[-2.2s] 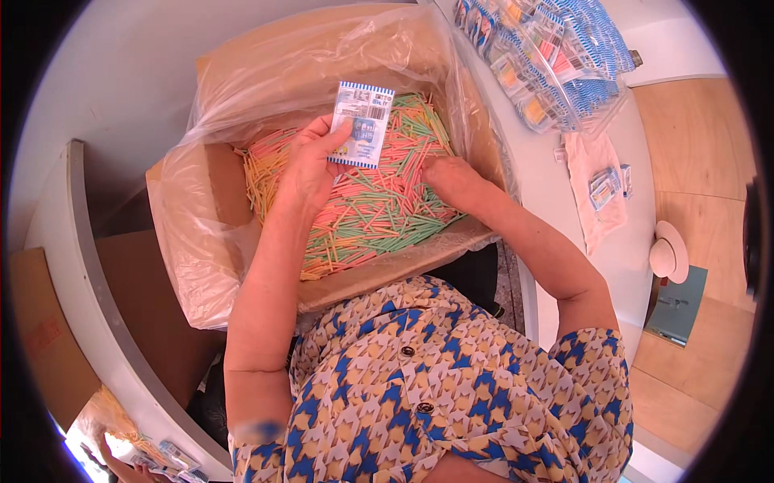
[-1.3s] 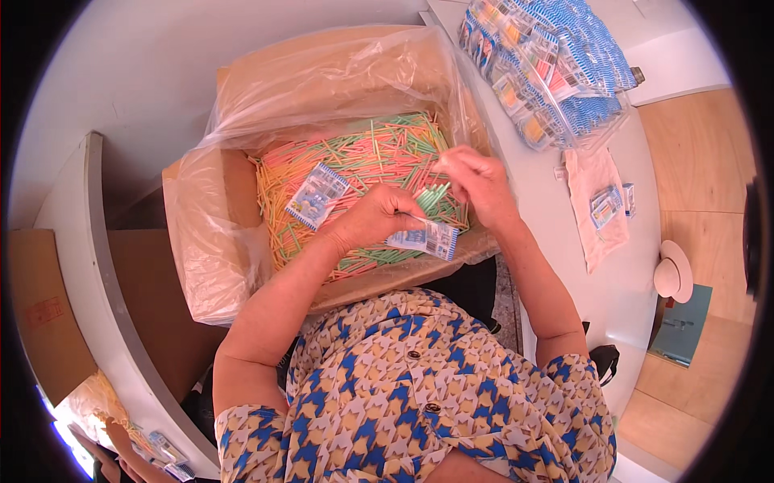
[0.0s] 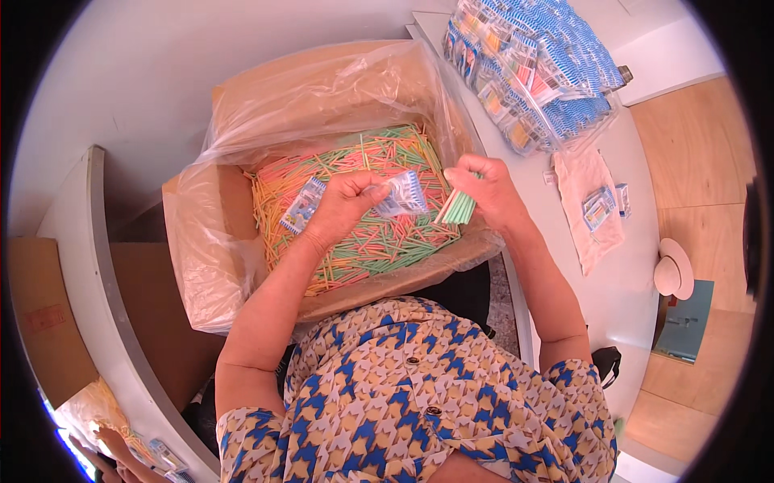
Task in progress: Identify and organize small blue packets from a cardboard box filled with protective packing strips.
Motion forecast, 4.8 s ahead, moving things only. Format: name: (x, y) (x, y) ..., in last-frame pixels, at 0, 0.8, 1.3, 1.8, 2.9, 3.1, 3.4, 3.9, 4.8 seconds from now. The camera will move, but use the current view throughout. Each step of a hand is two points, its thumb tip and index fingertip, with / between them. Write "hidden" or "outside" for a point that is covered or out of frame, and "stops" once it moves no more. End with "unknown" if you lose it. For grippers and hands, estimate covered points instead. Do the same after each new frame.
small blue-and-white packet: (399, 194) (403, 190) (491, 196) (599, 215) stops
small blue-and-white packet: (302, 205) (302, 205) (302, 205) (312, 197) (352, 169) (346, 163) (352, 164) (354, 166) (379, 172)
bunch of green sticks: (458, 204) (421, 172) hidden hidden hidden hidden hidden hidden hidden
bunch of pink sticks: hidden hidden hidden hidden hidden hidden hidden (419, 171) (431, 133)
left hand: (387, 192)/(393, 194) (389, 192)/(395, 189) (335, 196)/(335, 182) (306, 197)/(298, 179) (346, 173)/(352, 168) (343, 165)/(351, 160) (350, 164)/(358, 158) (352, 168)/(361, 163) (371, 179)/(377, 176)
right hand: (447, 177)/(452, 187) (410, 159)/(418, 157) (508, 200)/(511, 179) (610, 209)/(626, 197) (370, 160)/(372, 153) (415, 193)/(405, 178) (414, 200)/(405, 192) (415, 184)/(421, 183) (423, 133)/(416, 132)

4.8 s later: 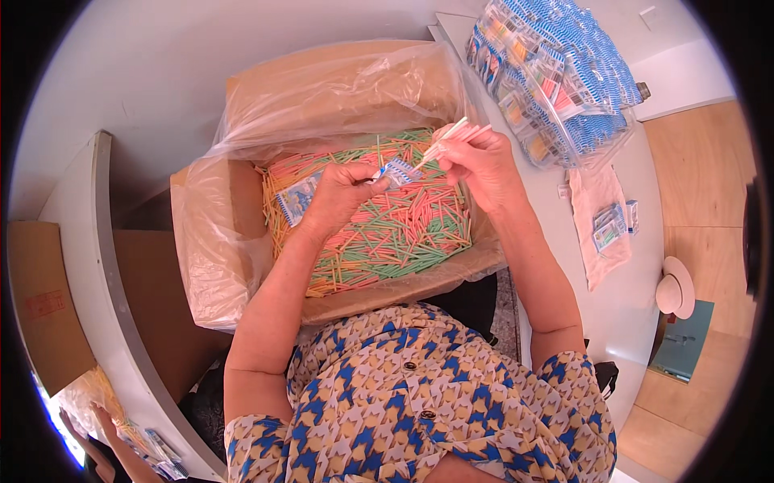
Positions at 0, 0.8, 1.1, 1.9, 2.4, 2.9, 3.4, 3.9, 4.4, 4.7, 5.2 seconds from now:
small blue-and-white packet: (395, 176) (394, 178) (405, 176) (395, 184) (401, 193) (396, 171) (398, 166) (410, 184) (417, 193) (447, 196) (488, 212)
bunch of pink sticks: (452, 141) (435, 153) (410, 172) hidden hidden hidden hidden hidden hidden hidden hidden
left hand: (387, 183)/(392, 180) (390, 186)/(397, 181) (393, 180)/(403, 174) (392, 175)/(406, 174) (393, 184)/(404, 185) (383, 165)/(400, 169) (382, 165)/(399, 166) (392, 179)/(405, 178) (395, 167)/(409, 181) (424, 173)/(426, 190) (473, 187)/(475, 204)
right hand: (444, 141)/(437, 139) (419, 170)/(416, 160) (425, 161)/(416, 144) (415, 164)/(409, 146) (421, 168)/(421, 164) (441, 180)/(441, 178) (444, 195)/(443, 195) (432, 164)/(426, 157) (439, 190)/(439, 165) (478, 176)/(463, 167) (525, 187)/(508, 179)

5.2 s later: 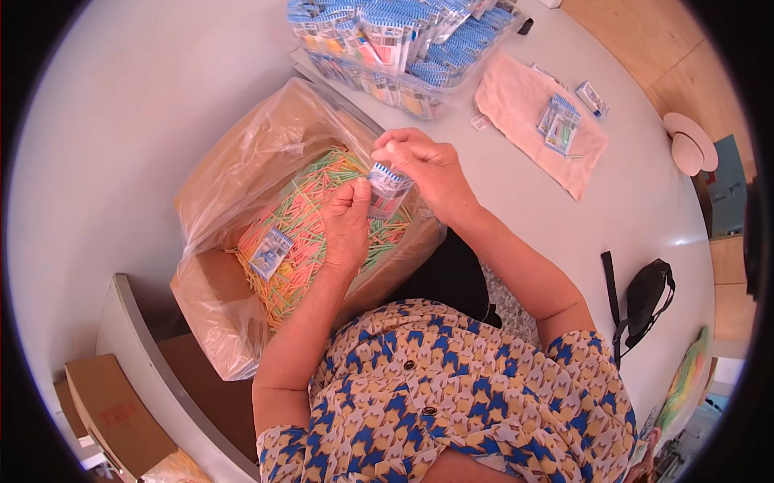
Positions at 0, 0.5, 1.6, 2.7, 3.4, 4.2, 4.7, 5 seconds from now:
small blue-and-white packet: (387, 192) (519, 143) (564, 139) stops
small blue-and-white packet: (271, 252) (271, 252) (274, 252) (255, 208) (237, 210) (232, 213) (238, 212) (268, 211)
bunch of pink and green sticks: hidden hidden hidden hidden (329, 234) (304, 188) (305, 171) (306, 147)
left hand: (362, 179)/(376, 192) (335, 202)/(333, 196) (255, 245)/(251, 233) (264, 205)/(273, 202) (247, 211)/(254, 206) (244, 214)/(251, 210) (252, 214)/(257, 206) (277, 211)/(285, 203)
right hand: (392, 150)/(376, 154) (523, 138)/(520, 121) (355, 201)/(340, 192) (349, 246)/(344, 237) (322, 239)/(327, 246) (292, 180)/(295, 186) (292, 170)/(306, 180) (293, 114)/(303, 139)

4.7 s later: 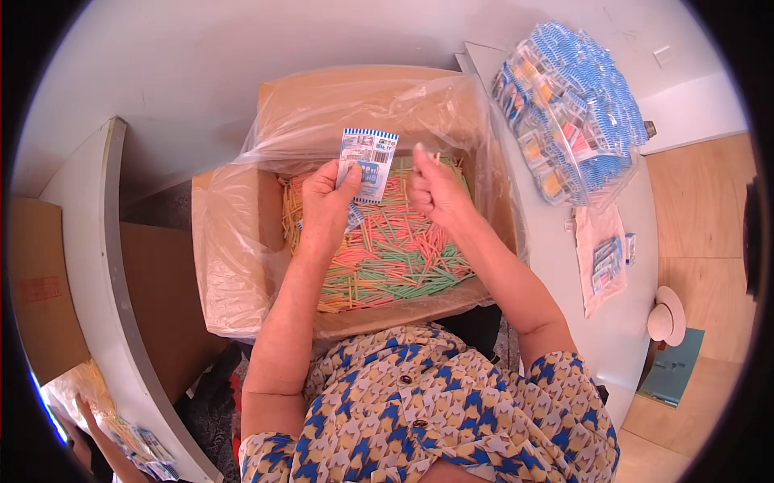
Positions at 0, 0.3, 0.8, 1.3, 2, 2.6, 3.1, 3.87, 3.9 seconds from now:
small blue-and-white packet: (365, 164) (403, 188) (420, 203) (425, 197) (449, 205) (442, 204) (494, 235) (604, 273) (604, 273)
small blue-and-white packet: (352, 217) (352, 217) (352, 217) (352, 217) (352, 217) (352, 217) (352, 217) (352, 217) (336, 222)
bunch of pink and green sticks: (428, 163) (476, 159) (486, 187) (499, 194) (479, 183) hidden hidden hidden hidden
left hand: (361, 169)/(368, 164) (394, 188)/(403, 183) (410, 198)/(418, 198) (420, 206)/(425, 201) (434, 213)/(441, 205) (432, 210)/(438, 211) (383, 205)/(388, 195) (311, 196)/(308, 192) (314, 192)/(311, 187)
right hand: (417, 152)/(423, 171) (487, 122)/(479, 151) (515, 137)/(503, 167) (527, 148)/(512, 174) (498, 141)/(467, 157) (476, 174)/(450, 172) (518, 238)/(519, 220) (547, 252)/(555, 243) (531, 248)/(539, 237)

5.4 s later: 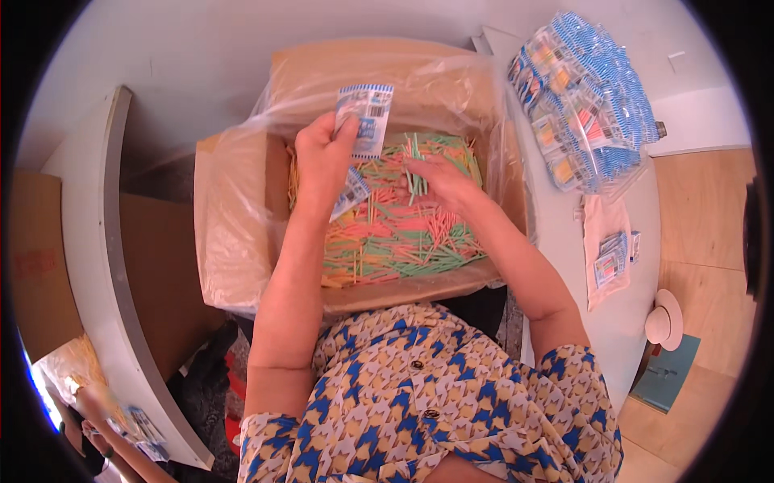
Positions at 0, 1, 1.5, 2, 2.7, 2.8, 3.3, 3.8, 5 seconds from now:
small blue-and-white packet: (364, 121) (384, 137) (421, 159) (433, 168) (434, 164) (434, 164) (434, 166) (439, 166) (443, 162)
bunch of green sticks: (416, 169) (430, 161) (503, 130) (490, 117) (476, 139) (474, 140) (479, 145) (468, 142) (467, 156)
left hand: (355, 121)/(363, 121) (379, 133)/(387, 134) (412, 163)/(418, 164) (423, 178)/(428, 171) (423, 174)/(427, 171) (424, 175)/(428, 172) (425, 174)/(428, 170) (431, 174)/(436, 167) (433, 168)/(445, 164)
right hand: (405, 162)/(401, 174) (413, 152)/(421, 171) (515, 88)/(501, 123) (483, 89)/(473, 127) (473, 104)/(463, 144) (472, 107)/(461, 147) (480, 109)/(466, 145) (464, 115)/(445, 145) (475, 146)/(451, 128)

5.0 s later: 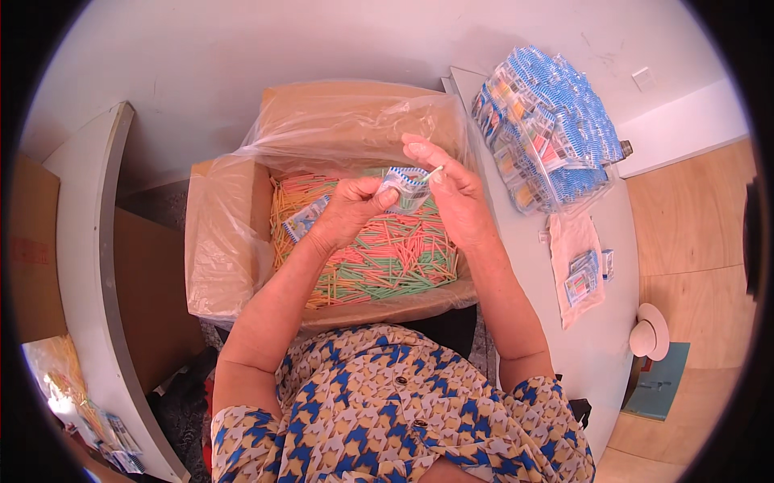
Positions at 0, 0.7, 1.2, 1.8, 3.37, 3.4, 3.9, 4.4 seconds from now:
small blue-and-white packet: (405, 190) (415, 196) (542, 260) (580, 281) stops
small blue-and-white packet: (306, 217) (306, 217) (310, 215) (313, 212) (321, 151) (321, 151) (321, 147) hidden
bunch of pink sticks: hidden hidden hidden hidden (382, 197) (381, 193) (370, 184) (383, 192)
left hand: (397, 195)/(408, 192) (396, 190)/(402, 205) (361, 202)/(365, 193) (301, 212)/(297, 196) (315, 142)/(325, 135) stops
right hand: (430, 172)/(409, 158) (427, 188)/(426, 161) (551, 265)/(559, 253) (559, 260)/(570, 248) (378, 198)/(381, 205) (378, 194)/(379, 202) (361, 172)/(360, 178) (371, 174)/(372, 181)

